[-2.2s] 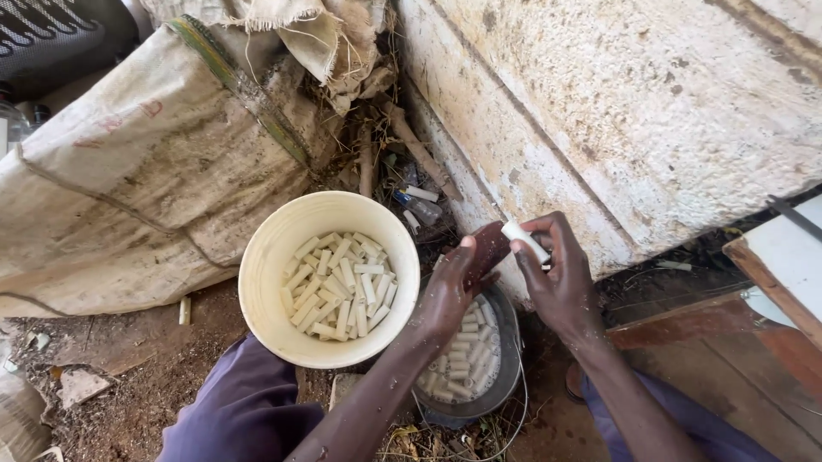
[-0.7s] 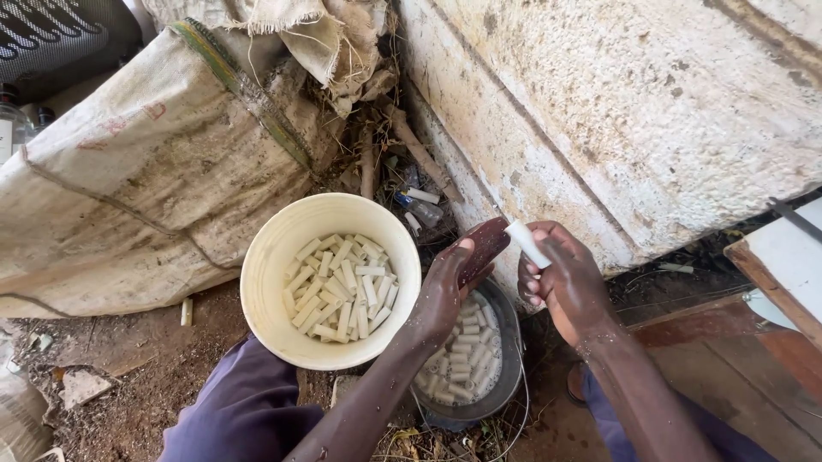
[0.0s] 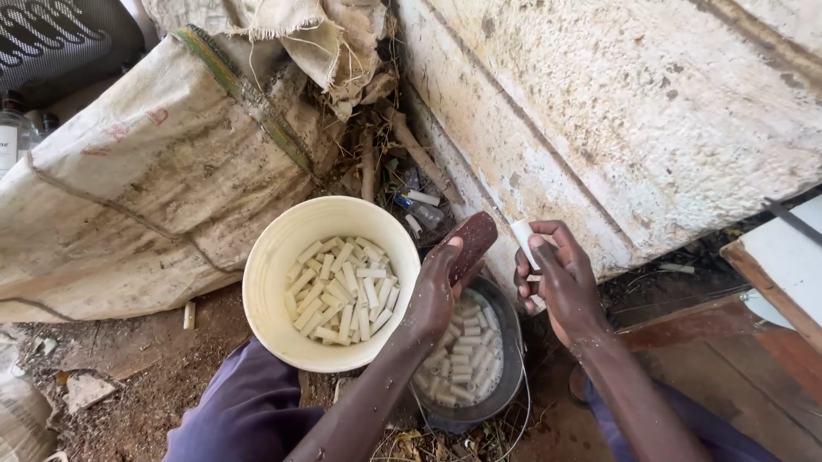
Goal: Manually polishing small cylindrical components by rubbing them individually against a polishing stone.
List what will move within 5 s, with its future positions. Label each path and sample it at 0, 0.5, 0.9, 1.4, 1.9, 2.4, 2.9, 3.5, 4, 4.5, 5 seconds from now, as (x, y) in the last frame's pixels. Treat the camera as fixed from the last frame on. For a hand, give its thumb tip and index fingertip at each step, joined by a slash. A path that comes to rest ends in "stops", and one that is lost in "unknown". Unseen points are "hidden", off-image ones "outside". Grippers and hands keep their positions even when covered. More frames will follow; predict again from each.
dark red polishing stone: (470, 245) (473, 249) (461, 245) (474, 242) (474, 253) (451, 312) (439, 344) (491, 329) (485, 287) (465, 267) (451, 274)
small white tube: (528, 245) (484, 275) (519, 262) (490, 280) (501, 276) (482, 319) (470, 343) (516, 313) (524, 297) (505, 285) (488, 274)
left hand: (451, 259)/(459, 247) (451, 256)/(463, 251) (444, 242)/(459, 231) (444, 242)/(457, 234) (450, 256)/(466, 247) (457, 369)/(450, 369) (446, 344)/(448, 336) (492, 299)/(504, 300) (516, 293)/(526, 272) (503, 283)/(499, 255) (487, 286)/(495, 267)
right hand: (534, 241)/(523, 237) (484, 273)/(491, 252) (523, 252)/(515, 247) (481, 283)/(483, 272) (506, 274)/(497, 265) (459, 373)/(457, 366) (466, 342)/(472, 338) (503, 310)/(503, 308) (515, 302)/(507, 284) (501, 275)/(502, 292) (496, 280)/(496, 267)

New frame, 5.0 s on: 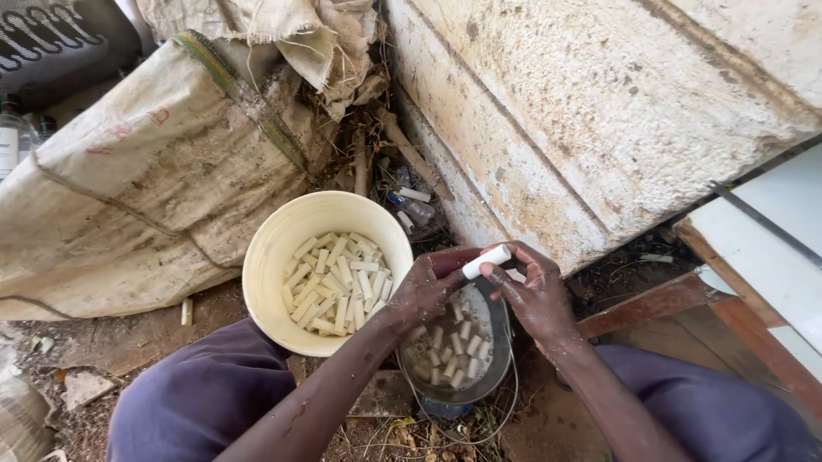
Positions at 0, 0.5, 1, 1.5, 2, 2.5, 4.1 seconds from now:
dark red polishing stone: (452, 262) (471, 254) (455, 289) (437, 251) (445, 254) (440, 230) (417, 241)
small white tube: (487, 262) (496, 253) (490, 297) hidden hidden hidden hidden
left hand: (486, 272)/(493, 255) (476, 245)/(480, 247) (473, 297)/(477, 291) (449, 252)/(449, 249) (438, 258)/(418, 258) (453, 223)/(458, 225) (391, 240)/(402, 232)
right hand: (494, 267)/(494, 255) (501, 256)/(508, 244) (491, 302)/(488, 289) (451, 364)/(456, 364) (445, 310)/(446, 309) (447, 290)/(450, 289) (435, 362)/(436, 362)

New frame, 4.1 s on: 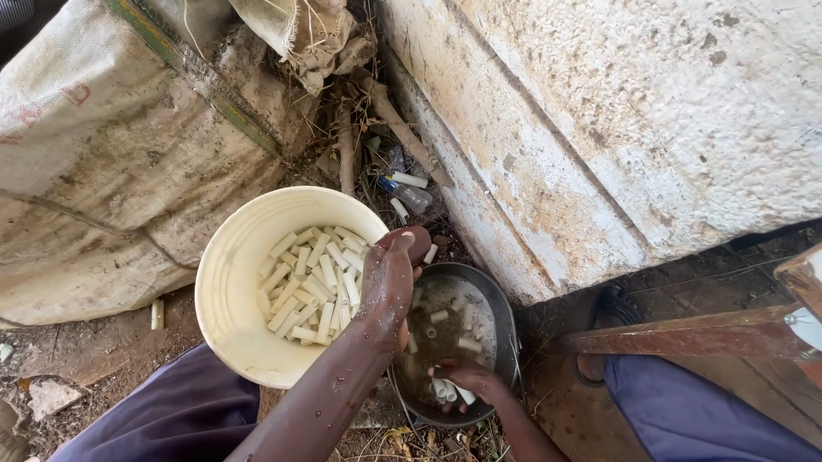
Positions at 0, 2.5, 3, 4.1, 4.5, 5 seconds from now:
dark red polishing stone: (407, 245) hidden (479, 396) (467, 327) (477, 314) (472, 269)
small white tube: hidden hidden (523, 383) (486, 329) (508, 311) (481, 286)
left hand: (378, 242)/(389, 238) outside (483, 402)/(484, 396) (476, 341)/(485, 319) (486, 316)/(494, 294) (468, 254)/(492, 252)
right hand: (431, 371)/(432, 368) outside (516, 392)/(512, 395) (478, 339)/(484, 331) (506, 314)/(499, 299) (483, 286)/(481, 280)

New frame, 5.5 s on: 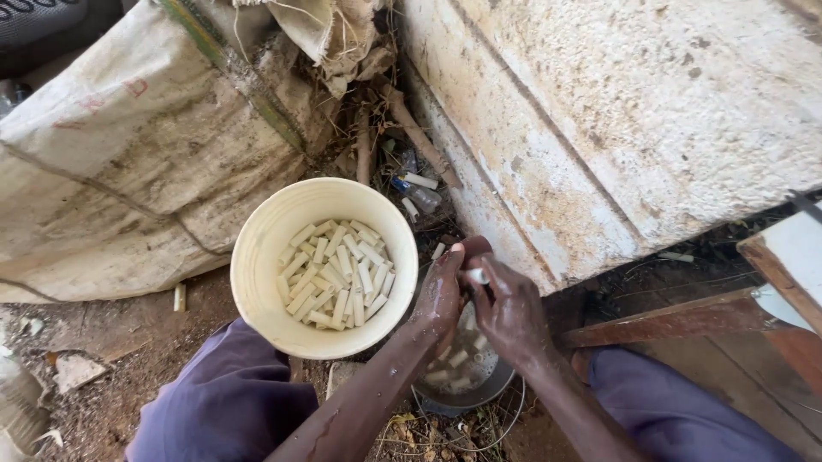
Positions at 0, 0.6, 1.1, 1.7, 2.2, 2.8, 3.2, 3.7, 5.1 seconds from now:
dark red polishing stone: (471, 254) (465, 254) (467, 244) (467, 244) (470, 248) (460, 246) (468, 246) (463, 238) (460, 239)
small white tube: (475, 275) (499, 249) (503, 245) (482, 260) (476, 269) (489, 253) (474, 266) (499, 245) (511, 235)
left hand: (460, 252)/(467, 249) (459, 231)/(445, 235) (464, 234)/(456, 236) (465, 241)/(475, 242) (467, 234)/(471, 237) (440, 232)/(446, 234) (466, 240)/(473, 232) (474, 258)/(488, 222) (469, 239)/(484, 219)
right hand: (476, 270)/(470, 268) (510, 242)/(495, 240) (499, 249)/(498, 238) (484, 261)/(481, 263) (485, 262)/(482, 261) (504, 247)/(488, 251) (478, 262)/(479, 254) (496, 251)/(492, 235) (503, 243)/(503, 226)

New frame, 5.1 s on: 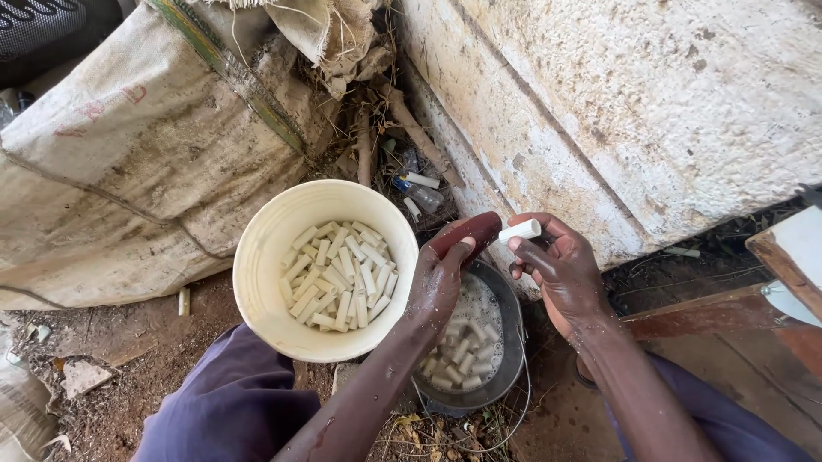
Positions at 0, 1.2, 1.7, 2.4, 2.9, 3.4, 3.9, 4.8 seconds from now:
small white tube: (520, 232) (490, 255) (525, 232) (504, 234) (491, 257) (500, 241) (516, 232) (486, 252)
left hand: (477, 238)/(492, 217) (457, 237)/(465, 240) (455, 232)/(456, 235) (462, 226)/(463, 228) (454, 240)/(457, 240) (466, 235)/(470, 232) (455, 232)/(459, 234) (471, 244)/(492, 249)
right hand: (512, 241)/(511, 224) (485, 252)/(482, 250) (522, 233)/(518, 222) (499, 241)/(497, 226) (488, 255)/(481, 251) (492, 252)/(488, 252) (520, 226)/(508, 224) (488, 251)/(491, 243)

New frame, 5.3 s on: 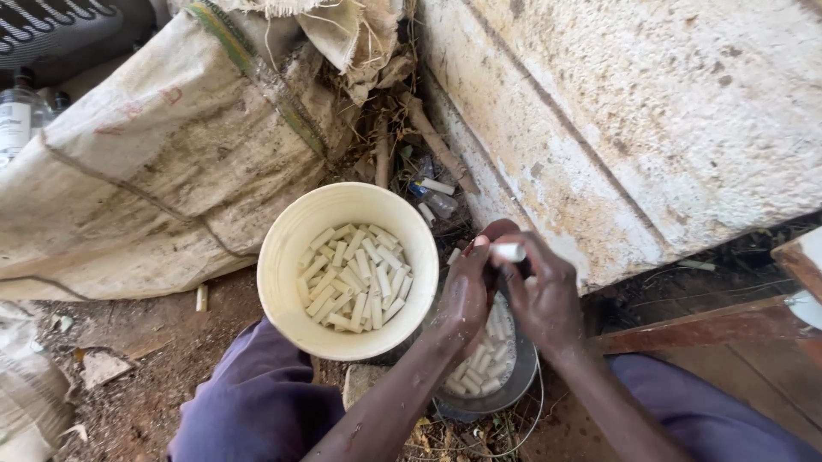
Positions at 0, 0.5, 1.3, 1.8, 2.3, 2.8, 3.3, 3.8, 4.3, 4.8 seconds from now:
dark red polishing stone: (496, 239) (487, 246) (483, 246) (478, 238) (495, 246) (492, 242) (490, 243) (505, 253) (493, 250) (500, 255)
small white tube: (507, 252) (522, 232) (498, 264) (519, 246) (527, 263) (524, 251) (538, 242) (550, 240) (522, 251) (524, 259)
left hand: (477, 240)/(491, 237) (471, 221)/(487, 215) (472, 227)/(479, 224) (463, 224)/(479, 228) (472, 248)/(481, 249) (466, 246)/(468, 247) (491, 236)/(494, 229) (487, 268)/(502, 240) (485, 288)/(499, 250) (485, 291)/(505, 250)
right hand: (502, 248)/(503, 242) (538, 225)/(521, 225) (502, 262)/(501, 259) (519, 251)/(517, 241) (520, 258)/(520, 255) (513, 256)/(512, 250) (533, 250)/(528, 228) (533, 247)/(529, 235) (517, 246)/(511, 246) (521, 253)/(517, 250)

